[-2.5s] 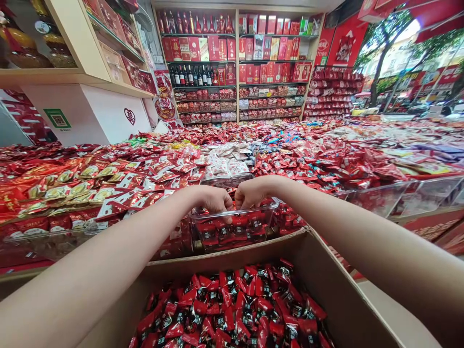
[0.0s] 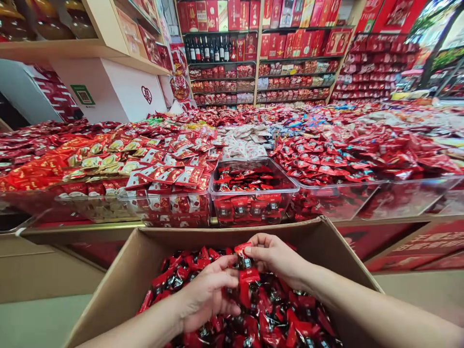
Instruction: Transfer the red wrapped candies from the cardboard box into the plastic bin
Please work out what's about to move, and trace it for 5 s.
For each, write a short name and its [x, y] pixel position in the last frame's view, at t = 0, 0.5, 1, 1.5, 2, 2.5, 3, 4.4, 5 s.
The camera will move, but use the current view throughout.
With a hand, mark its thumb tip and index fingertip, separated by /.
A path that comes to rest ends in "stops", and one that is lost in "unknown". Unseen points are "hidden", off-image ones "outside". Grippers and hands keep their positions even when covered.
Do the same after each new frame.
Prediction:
red and black wrapped candy: [244, 259] [235, 267] [230, 277] [230, 276] [230, 276] [223, 181] [216, 186] stops
left hand: [241, 283]/[244, 259] [239, 285]/[239, 279] [226, 272]/[223, 278] [224, 263]/[218, 272] [219, 250]/[223, 264] [223, 259]/[222, 271] [224, 264]/[221, 277] [226, 271]/[225, 280] [229, 274]/[227, 281]
right hand: [245, 251]/[249, 252] [240, 264]/[238, 253] [237, 279]/[239, 269] [234, 288]/[238, 271] [242, 282]/[235, 279] [227, 184]/[233, 181] [221, 194]/[225, 197] [225, 197]/[227, 201] [223, 196]/[227, 202]

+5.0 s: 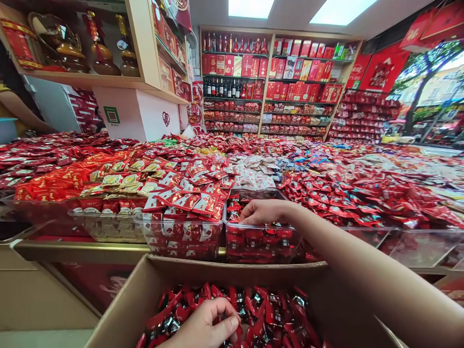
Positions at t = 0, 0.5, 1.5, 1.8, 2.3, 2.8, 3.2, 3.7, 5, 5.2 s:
red and black wrapped candy: hidden hidden [231, 286] [233, 289] [236, 289] [234, 303] [249, 283] [261, 199] hidden hidden
left hand: [243, 318]/[239, 327] [239, 321]/[237, 325] [228, 281]/[230, 270] [233, 287]/[233, 275] [232, 287]/[235, 285] [231, 286]/[235, 295] [237, 285]/[243, 284] [258, 226]/[262, 228] [259, 222]/[262, 227] [254, 216]/[256, 220]
right hand: [242, 226]/[244, 232] [239, 222]/[250, 230] [241, 285]/[250, 292] [242, 292]/[246, 296] [243, 296]/[243, 293] [242, 303]/[231, 284] [263, 281]/[262, 278] [265, 196]/[265, 198] [257, 222]/[252, 225] [253, 224]/[252, 225]

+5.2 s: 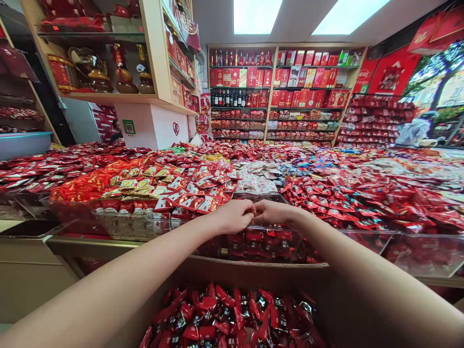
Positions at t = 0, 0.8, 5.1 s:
left hand: [252, 216]/[254, 220] [245, 225]/[250, 224] unknown
right hand: [252, 224]/[251, 225] [256, 227]/[248, 224] [249, 300]/[253, 279]

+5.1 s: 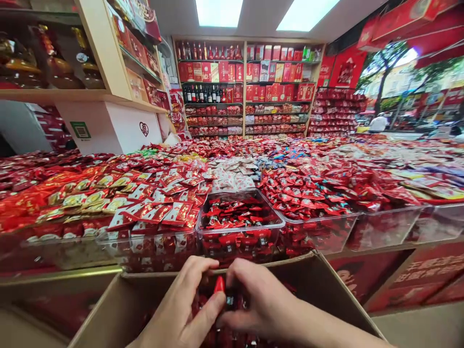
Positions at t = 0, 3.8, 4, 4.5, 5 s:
red and black wrapped candy: hidden hidden [225, 315] [220, 312] [217, 300]
right hand: [224, 322]/[229, 295] outside [231, 316]/[230, 307] [224, 322]/[228, 299] [224, 298]/[223, 295]

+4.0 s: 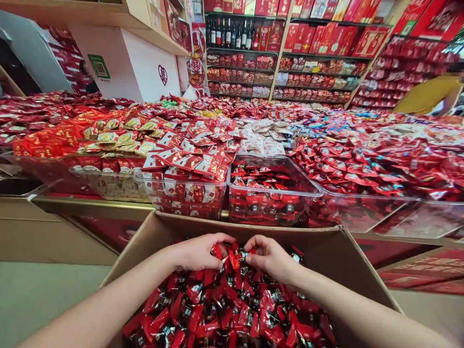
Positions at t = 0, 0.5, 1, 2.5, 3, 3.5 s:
red and black wrapped candy: [242, 256] [240, 253] [241, 243] [289, 177] hidden hidden
left hand: [222, 266]/[236, 242] [241, 265]/[243, 265] [239, 249]/[240, 261] unknown
right hand: [247, 258]/[245, 251] [245, 261]/[247, 245] [249, 243]/[246, 241] [298, 182]/[295, 187] [289, 179]/[287, 181] [282, 174]/[282, 177]

